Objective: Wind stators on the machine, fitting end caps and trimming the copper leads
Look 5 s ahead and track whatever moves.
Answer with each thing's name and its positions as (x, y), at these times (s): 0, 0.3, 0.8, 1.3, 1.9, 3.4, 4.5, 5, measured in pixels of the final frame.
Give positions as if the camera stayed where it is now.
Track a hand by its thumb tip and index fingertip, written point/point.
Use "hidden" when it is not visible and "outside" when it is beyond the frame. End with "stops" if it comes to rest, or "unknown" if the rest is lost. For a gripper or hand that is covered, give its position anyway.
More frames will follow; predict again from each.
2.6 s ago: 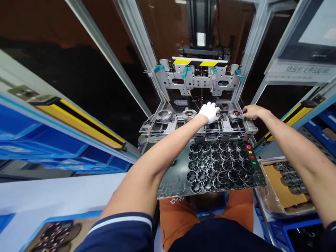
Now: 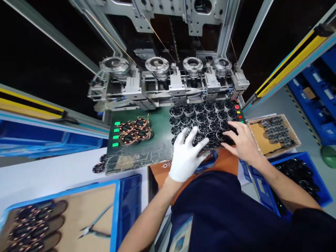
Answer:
unwound stator with black end caps: (197, 142) (204, 141) (112, 66) (96, 58) (122, 77) (82, 109) (100, 52) (112, 56)
unwound stator with black end caps: (229, 138) (225, 135) (172, 66) (171, 62) (174, 73) (123, 96) (157, 56) (158, 57)
left hand: (204, 150)/(205, 141) (207, 146)/(206, 145) (131, 77)/(115, 60) (117, 66)/(87, 38) (137, 85)/(122, 69) (95, 126)/(93, 110) (112, 65)/(103, 46) (108, 66)/(113, 49)
right hand: (223, 142)/(222, 136) (223, 141)/(223, 139) (169, 81)/(167, 63) (168, 71)/(163, 47) (165, 83)/(174, 67) (110, 121)/(121, 77) (161, 69)/(152, 52) (160, 67)/(153, 53)

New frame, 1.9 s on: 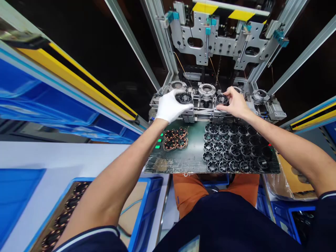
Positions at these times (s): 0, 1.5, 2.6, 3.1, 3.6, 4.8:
unwound stator with black end caps: (183, 99) (193, 133) (173, 80) (177, 82) hidden (182, 89)
unwound stator with black end caps: (222, 101) (221, 131) (209, 85) (208, 85) (207, 86) (205, 89)
left hand: (192, 106)/(185, 93) (200, 148)/(196, 135) (178, 89)/(176, 76) (173, 88)/(179, 77) unknown
right hand: (214, 107)/(222, 96) (218, 150)/(220, 116) (208, 94)/(205, 82) (208, 92)/(205, 82) (208, 93)/(204, 82) (206, 106)/(204, 86)

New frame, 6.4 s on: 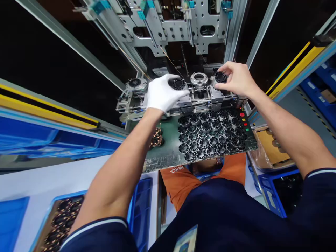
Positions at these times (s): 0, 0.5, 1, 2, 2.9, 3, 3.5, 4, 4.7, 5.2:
unwound stator with black end caps: (177, 84) (172, 75) (179, 87) (192, 131) (189, 101) (189, 84) (195, 72) (198, 73) (200, 77) (200, 77)
unwound stator with black end caps: (221, 77) (221, 80) (218, 81) (216, 124) (226, 87) (227, 69) (229, 69) (226, 72) (224, 79) (227, 75)
left hand: (188, 92)/(179, 80) (182, 80)/(171, 64) (190, 95)/(182, 82) (209, 149)/(193, 115) (197, 108)/(196, 96) (195, 92)/(194, 76) (197, 80)/(199, 67) (199, 85)/(201, 70) (134, 93)/(135, 76) (166, 89)/(164, 70)
right hand: (216, 88)/(217, 76) (218, 81)/(219, 73) (214, 92)/(216, 80) (220, 141)/(226, 115) (224, 102)/(226, 80) (225, 82)/(228, 63) (223, 80)/(225, 68) (225, 80)/(223, 71) (227, 94)/(222, 72) (196, 86)/(195, 72)

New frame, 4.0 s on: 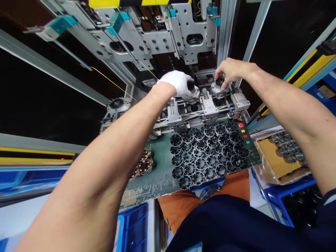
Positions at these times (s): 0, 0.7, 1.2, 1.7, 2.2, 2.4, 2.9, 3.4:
unwound stator with black end caps: (220, 82) (219, 90) (222, 86) (222, 86) (222, 86) (222, 86) (222, 86) hidden
left hand: (192, 98)/(193, 81) (119, 115)/(120, 96) (156, 107)/(152, 86) (151, 198)/(151, 192) (196, 211)/(198, 204) (206, 219)/(208, 211) (235, 224)/(237, 218) (314, 172)/(312, 163)
right hand: (220, 90)/(217, 80) (223, 105)/(216, 82) (189, 100)/(186, 85) (251, 140)/(253, 132) (255, 152)/(257, 142) (291, 172)/(301, 165) (299, 187)/(308, 184) (293, 187)/(301, 184)

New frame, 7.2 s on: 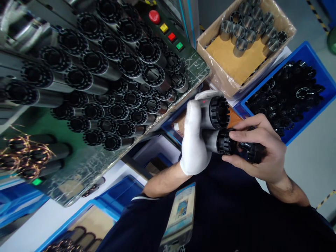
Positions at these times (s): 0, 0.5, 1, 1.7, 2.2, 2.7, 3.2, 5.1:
pair of steel stator cores: hidden hidden (216, 119) (218, 134) (219, 140) (220, 139) hidden (131, 110)
handful of black plastic end caps: (249, 150) (251, 144) (245, 143) (232, 128) (245, 130) (257, 136) (272, 134) hidden
right hand: (222, 153)/(226, 139) (225, 151)/(223, 147) (225, 141)/(239, 119) (218, 130)/(218, 111) (222, 150)/(238, 127) (224, 149)/(234, 118) (249, 138)/(247, 135) (248, 111)/(268, 73)

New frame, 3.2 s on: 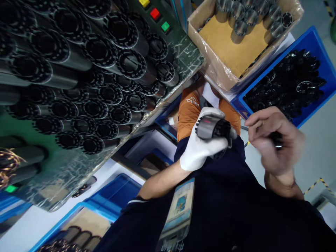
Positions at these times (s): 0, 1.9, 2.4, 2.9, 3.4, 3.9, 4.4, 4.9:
pair of steel stator cores: hidden (107, 109) (101, 75) hidden hidden hidden hidden hidden
pair of steel stator cores: hidden hidden hidden hidden hidden hidden (245, 86) (236, 109)
handful of black plastic end caps: hidden hidden hidden hidden hidden hidden (281, 93) (284, 136)
right hand: (248, 144)/(247, 139) (247, 109)/(272, 65) (264, 102)/(271, 87) (255, 102)/(256, 98) (249, 99)/(255, 92) (248, 95)/(253, 88) (270, 88)/(270, 85) (258, 136)/(257, 132)

